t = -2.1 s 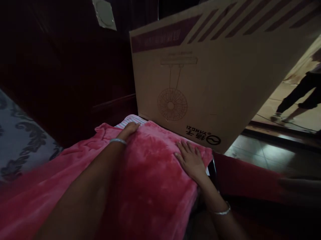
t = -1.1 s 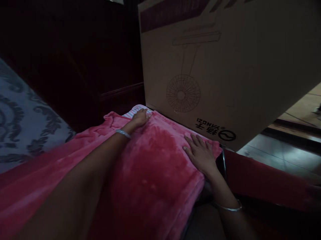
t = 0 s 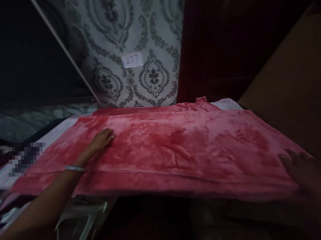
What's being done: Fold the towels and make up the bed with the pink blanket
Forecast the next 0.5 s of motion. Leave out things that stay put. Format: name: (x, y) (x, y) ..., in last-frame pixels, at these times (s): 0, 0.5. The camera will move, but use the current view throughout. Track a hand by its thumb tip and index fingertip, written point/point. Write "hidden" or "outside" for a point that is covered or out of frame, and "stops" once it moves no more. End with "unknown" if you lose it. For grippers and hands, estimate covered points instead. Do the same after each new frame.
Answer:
pink plush towel: (178, 147) (159, 148)
left hand: (113, 135)/(113, 131) (74, 158)/(73, 152)

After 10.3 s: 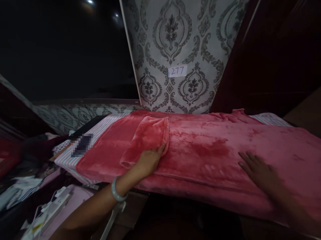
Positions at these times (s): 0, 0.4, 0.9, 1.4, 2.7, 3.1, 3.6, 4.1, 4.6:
pink plush towel: (211, 150) (210, 150) (208, 148) (220, 153) (219, 155) (222, 152) (228, 154) (233, 157) (227, 154)
left hand: (156, 156)/(165, 145) (155, 169)/(161, 156) (156, 165)/(163, 159) (177, 172)/(183, 167) (163, 126)/(160, 121) unknown

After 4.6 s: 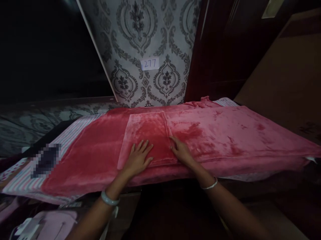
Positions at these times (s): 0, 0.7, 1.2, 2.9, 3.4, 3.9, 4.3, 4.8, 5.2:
pink plush towel: (201, 135) (195, 136) (191, 137) (161, 139) (167, 143) (168, 143) (167, 146) (168, 143) (167, 142)
left hand: (151, 157)/(152, 145) (151, 168)/(155, 156) (140, 140)/(139, 131) unknown
right hand: (172, 146)/(169, 136) (162, 156)/(160, 144) (155, 131)/(156, 123) (130, 135)/(131, 125) (131, 143)/(131, 131) unknown

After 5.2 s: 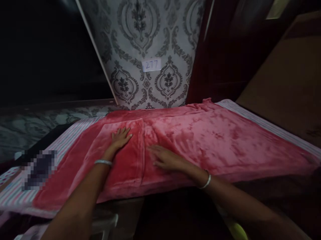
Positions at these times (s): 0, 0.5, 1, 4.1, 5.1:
pink plush towel: (171, 147) (165, 142) (170, 142) (165, 141) (153, 149)
left hand: (128, 135)/(127, 129) (140, 128)/(138, 124) (138, 132)/(138, 130) (173, 127)/(177, 126) (176, 122)/(172, 110)
right hand: (152, 162)/(145, 148) (247, 126)/(246, 120) (232, 116)/(231, 117) (247, 127)/(251, 118) (188, 164)/(179, 154)

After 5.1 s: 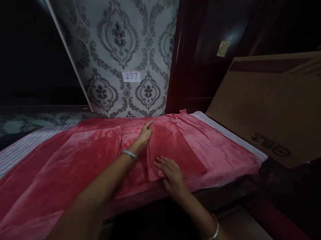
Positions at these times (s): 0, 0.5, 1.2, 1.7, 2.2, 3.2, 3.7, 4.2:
left hand: (154, 131)/(151, 120) (147, 132)/(145, 124) (146, 149)/(141, 135) (147, 179)/(148, 170) (144, 180)/(152, 176) (147, 170)/(148, 167) (149, 144)/(151, 145) (149, 144)/(154, 139)
right hand: (161, 173)/(152, 163) (153, 184)/(142, 174) (191, 166)/(185, 158) (192, 172)/(187, 164) (190, 176)/(185, 169) (190, 170)/(188, 169) (189, 167)/(186, 163) (196, 167)/(193, 159)

